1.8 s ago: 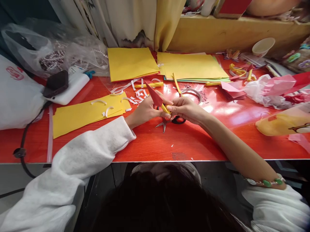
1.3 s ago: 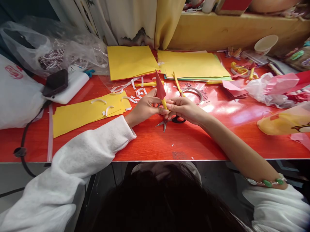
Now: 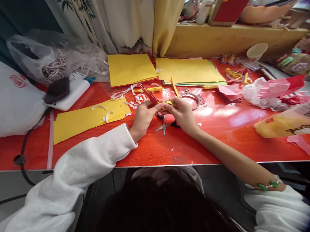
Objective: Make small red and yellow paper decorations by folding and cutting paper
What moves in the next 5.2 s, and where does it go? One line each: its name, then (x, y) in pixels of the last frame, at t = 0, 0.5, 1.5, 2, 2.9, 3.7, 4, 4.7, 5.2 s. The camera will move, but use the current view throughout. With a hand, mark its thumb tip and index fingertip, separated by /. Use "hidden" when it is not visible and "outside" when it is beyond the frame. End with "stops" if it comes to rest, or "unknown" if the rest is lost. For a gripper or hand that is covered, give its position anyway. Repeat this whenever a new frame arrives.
red paper spearhead with yellow paper stem: (155, 100) (154, 99) (154, 95) (155, 92) (152, 86) (155, 84) (156, 84) (148, 91) (145, 94)
left hand: (165, 103)/(163, 104) (162, 100)/(161, 98) (165, 99)/(165, 99) (163, 98)/(163, 100) (159, 93)/(157, 92) (162, 99)/(161, 102) (166, 102)/(163, 104) (152, 88)/(151, 95) (150, 90)/(149, 95)
right hand: (164, 103)/(167, 107) (163, 108)/(164, 109) (165, 101)/(166, 97) (165, 101)/(162, 99) (158, 111)/(160, 121) (158, 112)/(156, 114) (162, 110)/(158, 115) (163, 110)/(161, 117) (169, 108)/(167, 114)

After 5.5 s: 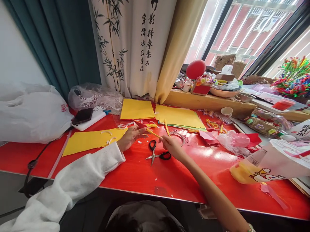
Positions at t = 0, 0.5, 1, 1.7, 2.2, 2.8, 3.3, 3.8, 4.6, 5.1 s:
red paper spearhead with yellow paper stem: (146, 129) (146, 135) (146, 130) (146, 131) (144, 132) (146, 132) (153, 144) (157, 143) (157, 138) (157, 141)
left hand: (148, 128)/(149, 130) (149, 136)/(150, 140) (150, 131)/(150, 133) (149, 132)/(147, 136) (153, 135)/(150, 138) (153, 134)/(150, 139) (158, 151)/(156, 157) (159, 147)/(155, 152) (156, 142)/(155, 148) (160, 148)/(157, 151)
right hand: (162, 137)/(160, 143) (157, 145)/(155, 147) (159, 141)/(160, 146) (154, 146)/(159, 154) (151, 144)/(154, 150) (150, 145)/(149, 149) (154, 140)/(154, 143) (155, 140)/(159, 145) (161, 133)/(160, 141) (159, 135)/(163, 142)

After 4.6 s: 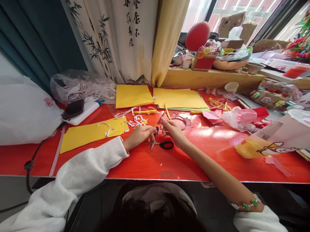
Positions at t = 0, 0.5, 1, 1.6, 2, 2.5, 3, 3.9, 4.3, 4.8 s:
red paper spearhead with yellow paper stem: (158, 124) (158, 128) (162, 124) (162, 122) (157, 127) (150, 125) (149, 123) (143, 119) (145, 119) (143, 117)
left hand: (157, 129)/(157, 136) (162, 135)/(159, 139) (161, 135)/(158, 140) (163, 136)/(157, 142) (156, 124)/(154, 128) (152, 122)/(152, 126) (153, 122)/(153, 125) (150, 118)/(147, 124) (151, 120)/(150, 126) (154, 125)/(154, 127)
right hand: (161, 119)/(161, 127) (160, 122)/(165, 128) (161, 121)/(165, 127) (158, 128)/(165, 134) (154, 132)/(160, 138) (150, 133)/(152, 139) (150, 132)/(147, 136) (154, 136)/(147, 133) (155, 134)/(156, 138) (153, 144)/(148, 138)

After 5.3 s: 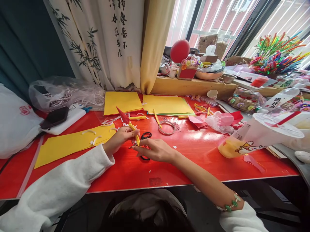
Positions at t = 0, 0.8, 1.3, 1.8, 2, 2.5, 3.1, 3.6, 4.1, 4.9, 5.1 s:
left hand: (142, 132)/(137, 139) (146, 136)/(141, 143) (140, 128)/(140, 130) (140, 128)/(140, 131) (139, 128)/(139, 133) (141, 131)/(142, 135) (141, 132)/(144, 131) (138, 128)/(144, 126) (140, 131)/(140, 133) (142, 138)/(146, 133) (143, 137)/(145, 137)
right hand: (138, 152)/(135, 148) (141, 141)/(140, 147) (154, 123)/(152, 122) (145, 134)/(146, 121) (146, 135)/(145, 121) (146, 136)/(141, 123) (145, 137)/(140, 134) (149, 130)/(147, 120) (145, 136)/(143, 131) (146, 139)/(141, 139) (146, 138)/(140, 138)

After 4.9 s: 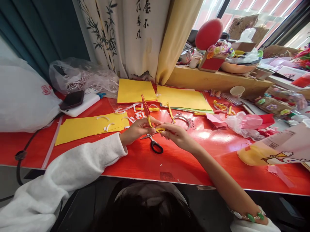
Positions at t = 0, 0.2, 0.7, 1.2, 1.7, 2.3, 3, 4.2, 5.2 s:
red paper spearhead with yellow paper stem: (148, 116) (146, 114) (160, 127) (150, 126) (158, 141) (158, 121) (158, 116) (162, 119) (163, 118)
left hand: (157, 131)/(162, 125) (159, 129)/(161, 129) (160, 132)/(160, 125) (155, 126)/(160, 124) (158, 138)/(163, 138) (158, 129)/(156, 130) (157, 126)/(157, 128) (158, 126)/(162, 126) (159, 126)/(161, 128)
right hand: (161, 132)/(156, 132) (162, 131)/(154, 130) (162, 129)/(161, 127) (164, 120)/(159, 123) (162, 122)/(160, 127) (159, 127)/(156, 127) (160, 127)/(152, 124) (159, 128)/(158, 129) (158, 130)/(158, 122)

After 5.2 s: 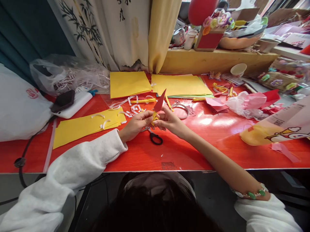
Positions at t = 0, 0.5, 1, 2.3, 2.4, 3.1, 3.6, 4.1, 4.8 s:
red paper spearhead with yellow paper stem: (158, 108) (148, 107) (150, 108) (157, 110) (157, 109) (152, 112) (150, 116) (191, 84) (187, 97)
thin roll of double-sided tape: (179, 111) (179, 111) (179, 111) (179, 111) (179, 111) (179, 111) (179, 111) (179, 111) (166, 100)
left hand: (155, 117)/(158, 119) (155, 116)/(152, 115) (156, 116)/(148, 115) (153, 121)/(153, 120) (154, 121)/(154, 120) (152, 111)/(148, 111) (155, 117)/(150, 120) (153, 116)/(153, 116) (159, 103)/(157, 104)
right hand: (154, 122)/(154, 113) (154, 116)/(154, 114) (151, 121)/(148, 121) (155, 119)/(155, 125) (155, 118)/(155, 125) (151, 120)/(153, 128) (148, 127)/(150, 130) (182, 95)/(179, 94) (194, 104)/(187, 101)

